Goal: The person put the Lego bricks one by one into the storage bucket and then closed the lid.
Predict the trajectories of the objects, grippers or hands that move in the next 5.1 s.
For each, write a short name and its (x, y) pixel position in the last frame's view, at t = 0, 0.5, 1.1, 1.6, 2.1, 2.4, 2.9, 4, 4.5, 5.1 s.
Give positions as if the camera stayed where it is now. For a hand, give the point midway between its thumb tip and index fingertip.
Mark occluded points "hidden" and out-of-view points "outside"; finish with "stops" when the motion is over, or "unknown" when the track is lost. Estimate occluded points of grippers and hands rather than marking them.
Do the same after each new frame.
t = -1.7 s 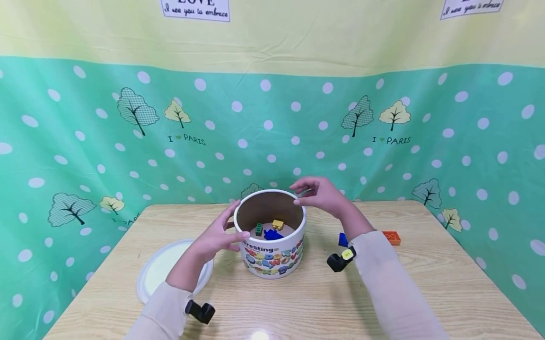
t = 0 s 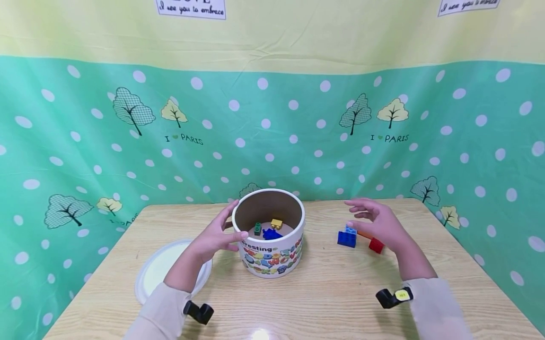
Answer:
red Lego brick: (376, 246) (376, 246) (377, 243) (379, 243) (378, 243) (378, 243) (376, 241) (362, 225) (346, 215) (317, 198)
right hand: (345, 213) (359, 222) (377, 234) (385, 242) (382, 246) (379, 245) (378, 242) (365, 225) (348, 213) (316, 196)

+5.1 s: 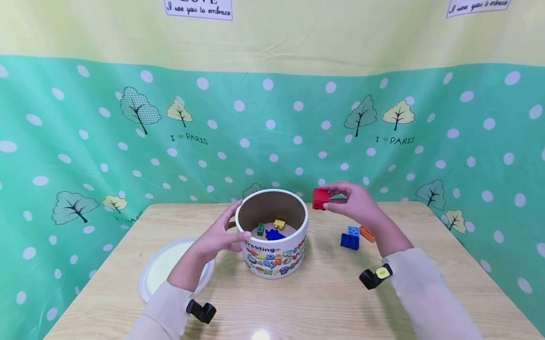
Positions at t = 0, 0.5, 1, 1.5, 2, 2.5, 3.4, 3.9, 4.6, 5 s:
red Lego brick: (320, 199) (298, 194) (287, 194) (280, 197) (286, 227) stops
right hand: (320, 197) (297, 192) (285, 193) (278, 195) (279, 195) (284, 192) (310, 200) (331, 211) (355, 227) (361, 241)

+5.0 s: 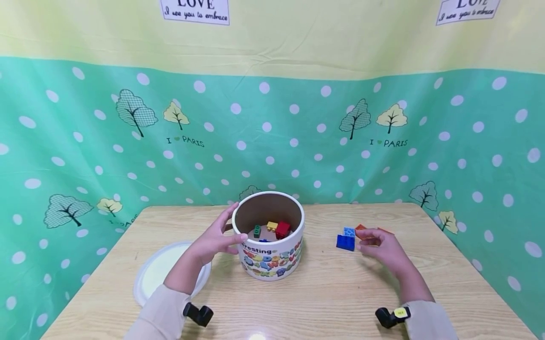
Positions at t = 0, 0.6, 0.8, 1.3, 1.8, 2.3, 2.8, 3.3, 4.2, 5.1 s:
dark blue Lego brick: (345, 243) (346, 242) (345, 242) (344, 243) (341, 236) (336, 226) (325, 206) (300, 196) (281, 196) (261, 239)
right hand: (356, 242) (350, 245) (348, 244) (346, 244) (344, 238) (340, 228) (328, 208) (303, 197) (283, 196) (287, 196)

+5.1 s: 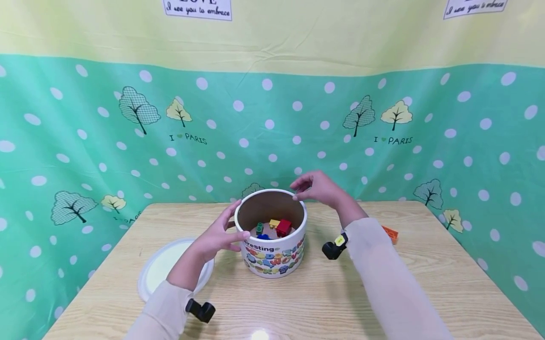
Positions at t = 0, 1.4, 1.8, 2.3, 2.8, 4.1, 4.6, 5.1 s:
small light blue Lego brick: (347, 230) (347, 230) (347, 230) (347, 230) (347, 230) (347, 229) (341, 226) (333, 213)
right hand: (290, 194) (332, 208) (339, 216) (346, 224) (352, 226) (344, 229) (338, 227) (330, 213)

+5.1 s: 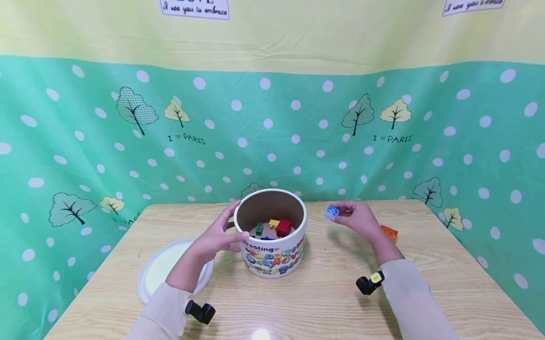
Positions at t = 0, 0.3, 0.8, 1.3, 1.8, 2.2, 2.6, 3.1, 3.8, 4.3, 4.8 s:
small light blue Lego brick: (332, 212) (322, 202) (303, 190) (284, 190) (274, 190) (274, 192) (261, 232) stops
right hand: (329, 213) (320, 202) (301, 191) (281, 190) (271, 189) (270, 191) (270, 187) (282, 183) (306, 195) (325, 202) (344, 206)

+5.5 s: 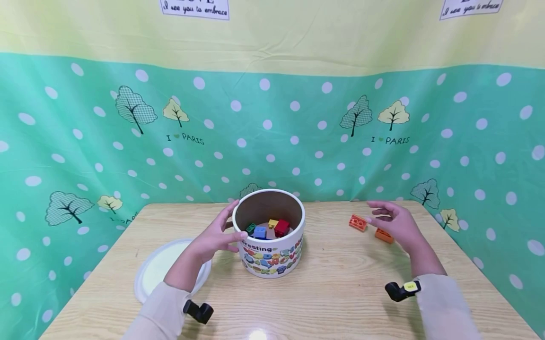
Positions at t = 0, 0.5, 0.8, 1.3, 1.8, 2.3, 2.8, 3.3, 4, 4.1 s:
orange Lego brick: (384, 235) (384, 235) (384, 235) (384, 235) (385, 232) (385, 234) (383, 238) (372, 230) (349, 216) (345, 214)
right hand: (367, 211) (374, 219) (383, 221) (386, 223) (383, 231) (385, 234) (385, 238) (373, 231) (350, 216) (346, 214)

